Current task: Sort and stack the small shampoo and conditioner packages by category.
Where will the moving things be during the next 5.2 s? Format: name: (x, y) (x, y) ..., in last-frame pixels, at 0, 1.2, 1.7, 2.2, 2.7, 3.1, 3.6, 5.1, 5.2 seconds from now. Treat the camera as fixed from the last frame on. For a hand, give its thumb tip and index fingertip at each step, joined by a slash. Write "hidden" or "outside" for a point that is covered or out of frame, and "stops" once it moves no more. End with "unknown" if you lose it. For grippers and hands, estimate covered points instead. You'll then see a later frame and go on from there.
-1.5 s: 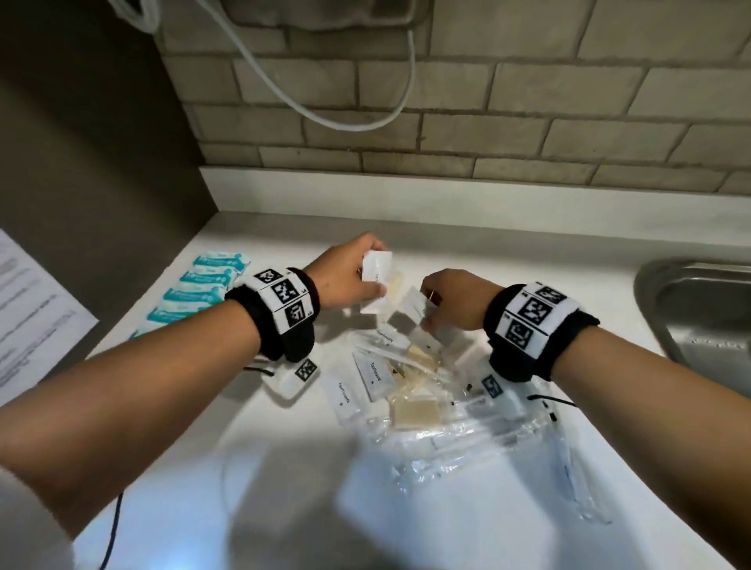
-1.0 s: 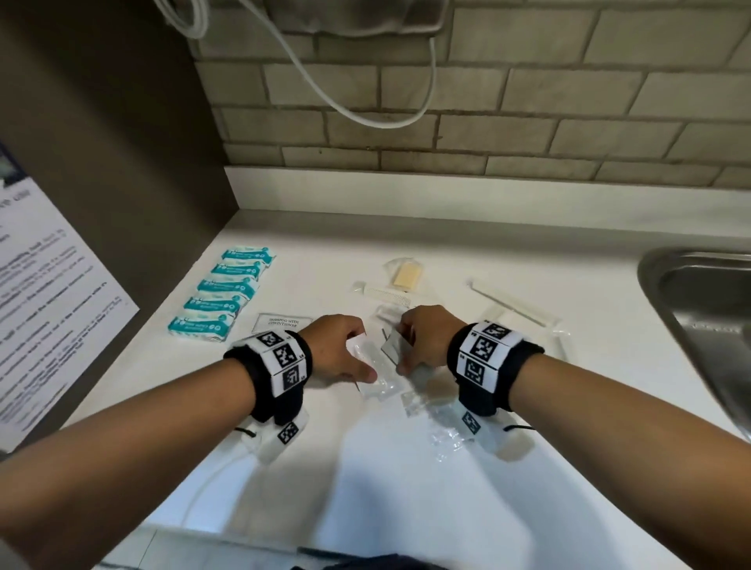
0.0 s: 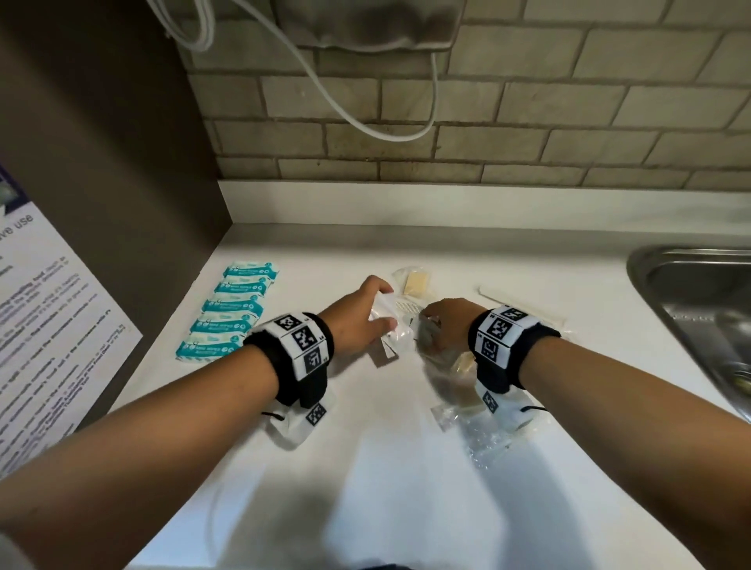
stack of small white sachets: (386, 315) (373, 292) (364, 296) (380, 285) (374, 288) (353, 291) (317, 272) (324, 303) (325, 301)
left hand: (394, 318)/(389, 292) (358, 283)/(360, 275) (352, 284)/(356, 272) (362, 284)/(378, 279) (355, 282)/(373, 276) (364, 254)/(365, 270) (311, 269)/(316, 262) (317, 310)/(316, 294) (320, 306)/(318, 293)
right hand: (426, 347)/(426, 323) (414, 372)/(416, 339) (397, 331)/(412, 322) (386, 304)/(391, 292) (387, 274)/(397, 265) (357, 295)/(365, 258) (327, 297)/(332, 274) (331, 317)/(331, 302) (332, 316)/(331, 301)

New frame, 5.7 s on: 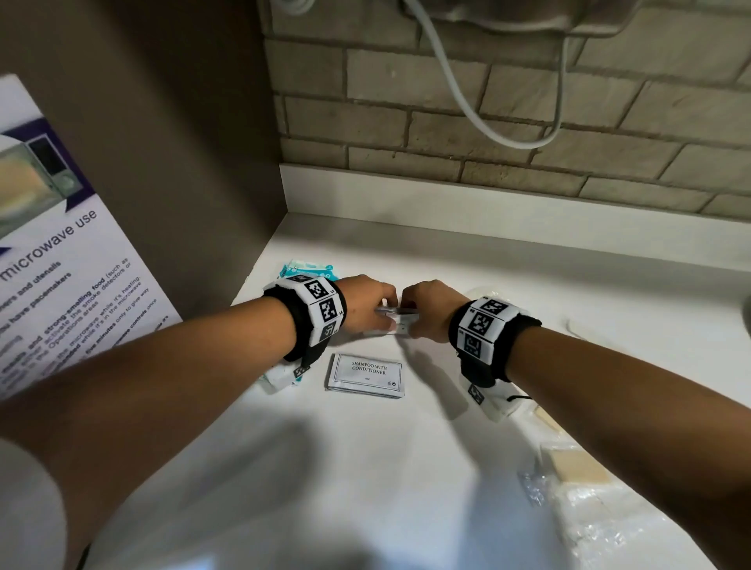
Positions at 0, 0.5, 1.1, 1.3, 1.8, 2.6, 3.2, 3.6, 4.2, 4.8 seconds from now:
stack of small white sachets: (397, 317) (398, 321) (400, 313) (396, 319) (393, 311) (386, 304) (384, 287) stops
left hand: (396, 322)/(393, 305) (387, 325)/(386, 316) (390, 322)/(388, 309) (390, 328)/(387, 313) (379, 311)/(384, 304) (374, 293)/(375, 292) (373, 277)/(373, 276) (378, 270)/(377, 272) (373, 296)/(377, 281) (375, 292)/(380, 258)
right hand: (411, 331)/(405, 316) (400, 346)/(419, 313) (412, 326)/(414, 316) (406, 330)/(405, 325) (414, 320)/(410, 323) (404, 315)/(405, 300) (407, 294)/(401, 290) (395, 293)/(395, 276) (398, 300)/(402, 291) (408, 302)/(404, 265)

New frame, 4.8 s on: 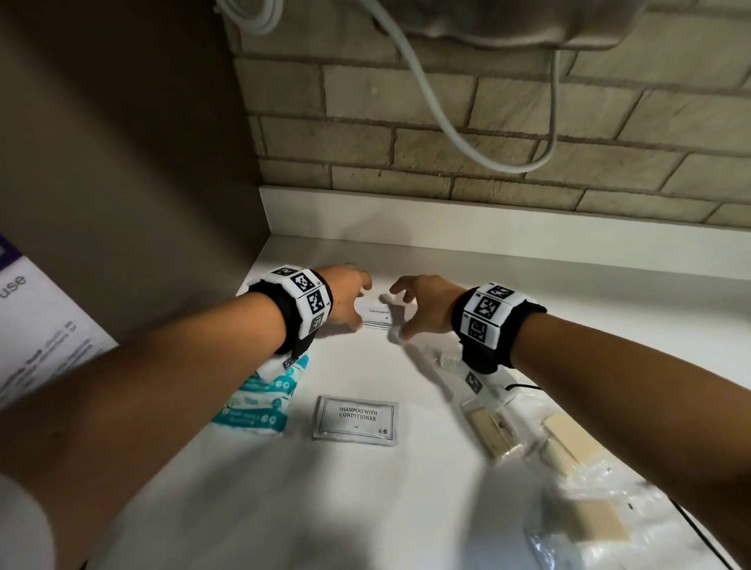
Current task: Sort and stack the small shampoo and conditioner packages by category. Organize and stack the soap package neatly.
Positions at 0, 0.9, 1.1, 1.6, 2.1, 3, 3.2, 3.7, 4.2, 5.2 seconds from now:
stack of wrapped soap bars: (492, 430) (497, 433) (507, 424) (518, 390) (535, 407) (476, 332) (457, 312) (443, 302) (440, 328) (436, 474)
single wrapped soap bar: hidden (505, 345) (505, 345) (505, 345) (505, 345) (505, 345) (505, 345) (488, 342) (524, 342) hidden
left hand: (364, 324)/(369, 285) (503, 451)/(513, 436) (515, 443)/(504, 448) (547, 411)/(540, 390) (582, 454)/(570, 416) (506, 352)/(507, 336) (487, 328)/(478, 300) (459, 310)/(449, 281) (459, 339)/(453, 310) (455, 493)/(465, 492)
right hand: (400, 335)/(394, 292) (574, 481)/(581, 429) (593, 490)/(594, 448) (644, 534)/(627, 488) (622, 551)/(625, 500) (549, 341)/(547, 296) (533, 350)/(519, 308) (511, 357)/(482, 329) (546, 364)/(542, 331) (459, 528)/(467, 487)

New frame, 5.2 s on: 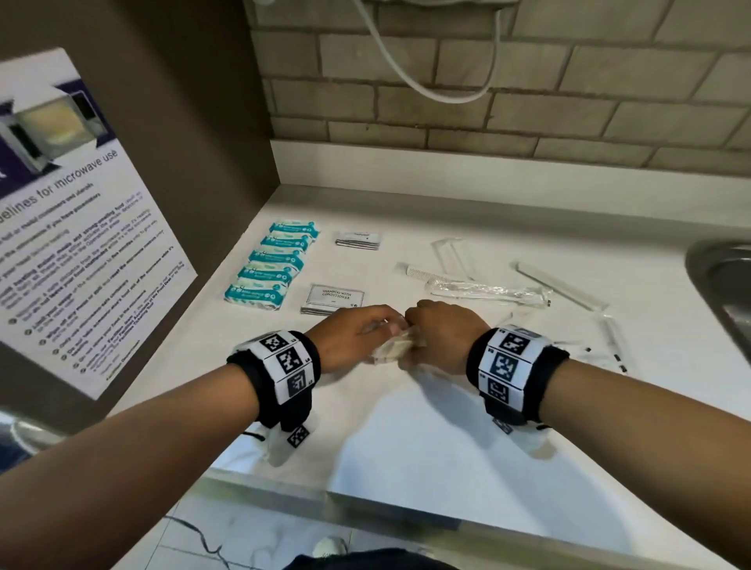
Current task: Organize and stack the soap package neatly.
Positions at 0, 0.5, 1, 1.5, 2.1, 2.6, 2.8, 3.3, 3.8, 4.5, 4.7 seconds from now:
stack of wrapped soap bars: (395, 346) (396, 350) (400, 348) (398, 350) (395, 350) (395, 348) (396, 350) (397, 351) (392, 351) (360, 243) (353, 242)
left hand: (395, 328)/(405, 331) (381, 335)/(403, 318) (403, 348)/(406, 326) (392, 364)/(395, 339) (390, 366)/(393, 340) (389, 364)/(392, 325) (386, 363)/(389, 321) (386, 366)/(393, 303) (381, 362)/(381, 342) (352, 249)/(351, 232) (348, 238)/(335, 220)
right hand: (401, 359)/(411, 337) (406, 363)/(408, 332) (406, 371)/(419, 342) (401, 375)/(405, 340) (406, 366)/(405, 343) (404, 372)/(404, 342) (409, 365)/(400, 340) (404, 370)/(391, 346) (401, 373)/(400, 344) (371, 259)/(374, 248) (361, 253)/(367, 240)

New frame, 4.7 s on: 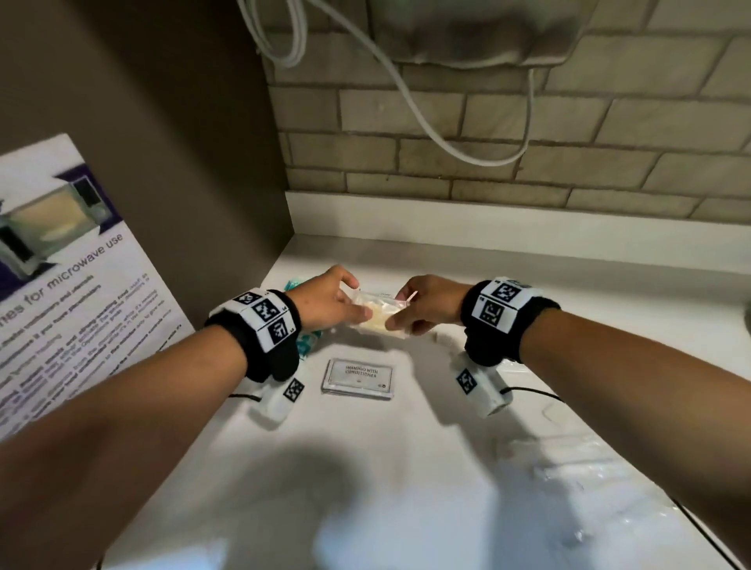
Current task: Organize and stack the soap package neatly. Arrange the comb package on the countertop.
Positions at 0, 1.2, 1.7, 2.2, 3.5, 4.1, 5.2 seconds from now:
stack of wrapped soap bars: (380, 314) (372, 330) (373, 328) (374, 329) hidden hidden (380, 331)
wrapped white combs: hidden hidden hidden hidden (494, 323) (485, 292) (519, 374)
bunch of wrapped toothbrushes: (587, 476) (587, 476) (587, 476) (587, 476) (587, 476) (587, 476) (552, 465)
left hand: (375, 311)/(359, 287) (369, 357)/(368, 320) (358, 345)/(359, 327) (365, 351)/(371, 311) (466, 326)/(473, 316) (494, 258)/(487, 253) (529, 346)/(529, 338)
right hand: (389, 327)/(396, 311) (385, 353)/(383, 323) (383, 350)/(389, 336) (390, 353)/(385, 322) (501, 330)/(500, 326) (524, 294)/(545, 282) (623, 501)/(575, 442)

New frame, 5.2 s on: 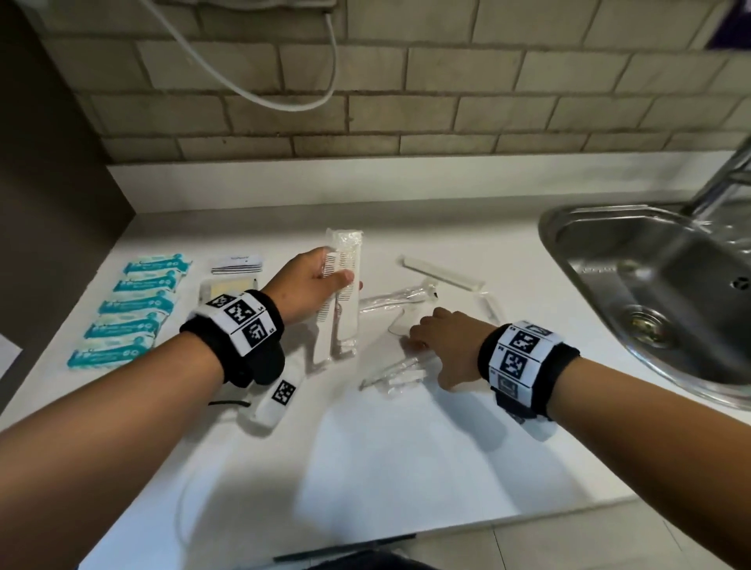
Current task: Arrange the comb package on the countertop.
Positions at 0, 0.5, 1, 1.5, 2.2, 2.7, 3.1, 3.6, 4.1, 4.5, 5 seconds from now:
wrapped white combs: (339, 294) (315, 262) (327, 258) (413, 273) (434, 280) (420, 302) (392, 295) (366, 272) (373, 277) (376, 274) (370, 273)
single wrapped white comb: (442, 274) (442, 274) (442, 274) (442, 274) (442, 274) (420, 294) (397, 315) (398, 297) stops
bunch of wrapped toothbrushes: (405, 371) (372, 295) (397, 242) (476, 228) (494, 243) (490, 299) (463, 295) (442, 265) (450, 288) (447, 281) (447, 281)
single wrapped toothbrush: (493, 309) (493, 309) (493, 309) (493, 309) (493, 309) (493, 309) (493, 309) (493, 309) (493, 309) (552, 358) (515, 292)
left hand: (353, 270)/(355, 265) (324, 236)/(327, 228) (334, 235)/(336, 228) (437, 302)/(402, 277) (457, 256)/(440, 259) (437, 291)/(428, 292) (401, 292)/(393, 293) (368, 259)/(364, 259) (376, 263)/(372, 257) (383, 258)/(378, 251) (377, 258)/(375, 248)
right hand: (444, 378)/(411, 346) (392, 299)/(380, 281) (413, 254)/(409, 234) (487, 248)/(487, 227) (504, 267)/(511, 259) (497, 325)/(504, 317) (472, 322)/(477, 311) (456, 285)/(453, 274) (449, 281)/(418, 275) (469, 355)/(482, 338) (500, 282)/(476, 295)

